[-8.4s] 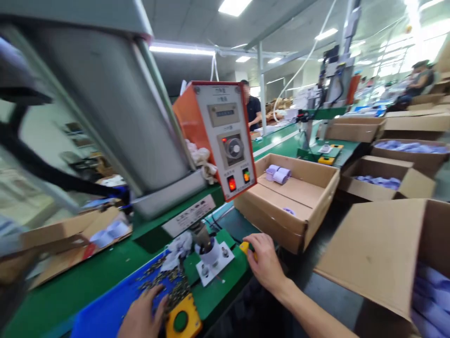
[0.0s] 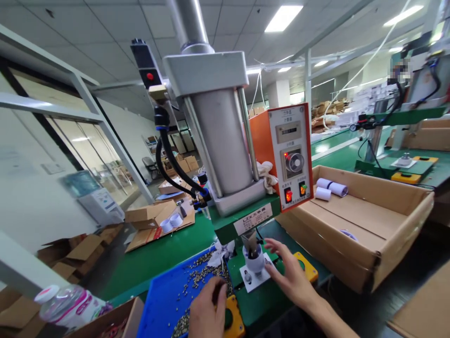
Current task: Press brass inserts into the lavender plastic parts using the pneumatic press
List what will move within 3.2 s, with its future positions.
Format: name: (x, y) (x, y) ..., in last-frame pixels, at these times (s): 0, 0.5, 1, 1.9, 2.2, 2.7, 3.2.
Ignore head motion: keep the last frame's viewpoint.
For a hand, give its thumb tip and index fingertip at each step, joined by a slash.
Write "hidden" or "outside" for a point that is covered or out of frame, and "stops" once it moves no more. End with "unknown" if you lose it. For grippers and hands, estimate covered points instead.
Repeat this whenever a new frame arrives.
left hand: (225, 286)/(229, 287) (243, 249)/(245, 249) (250, 251)/(250, 250) outside/(234, 324) outside/(236, 318) (226, 285)/(226, 281) (220, 292)/(227, 294)
right hand: (269, 266)/(266, 244) (250, 268)/(249, 238) (251, 269)/(248, 238) (301, 280)/(298, 271) (302, 280)/(298, 272) (304, 276)/(293, 266) (256, 268)/(258, 234)

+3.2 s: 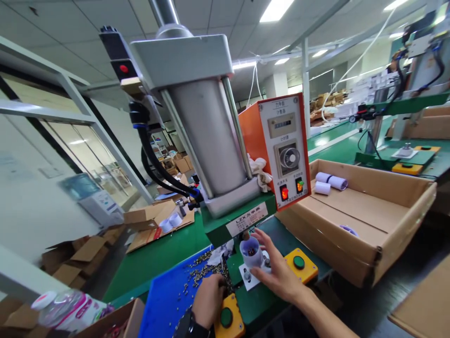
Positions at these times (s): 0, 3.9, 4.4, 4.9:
lavender plastic cylindrical part: (322, 188) (253, 253) (253, 258) (253, 258)
right hand: (254, 266)/(255, 231) (253, 265)/(248, 243) (280, 265)/(275, 251) (279, 266)/(277, 246)

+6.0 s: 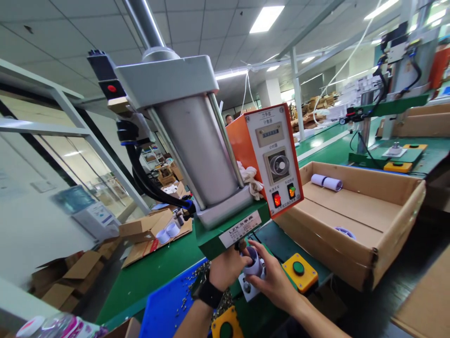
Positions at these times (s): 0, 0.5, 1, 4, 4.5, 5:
lavender plastic cylindrical part: (333, 184) (333, 184) (333, 184) (317, 185) (304, 205) (280, 244)
right hand: (251, 277)/(247, 243) (292, 271)/(287, 264) (296, 274)/(291, 267) (318, 189)/(318, 185) unknown

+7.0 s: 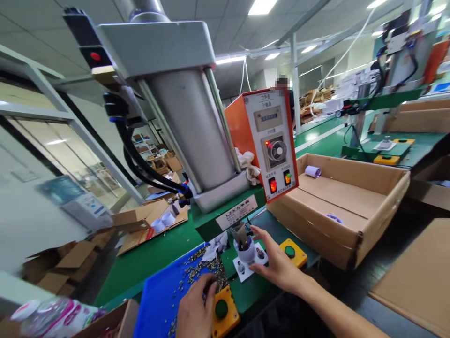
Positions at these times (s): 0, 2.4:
left hand: (215, 283)/(219, 281) (207, 291)/(210, 283)
right hand: (255, 263)/(252, 230) (288, 248)/(282, 244)

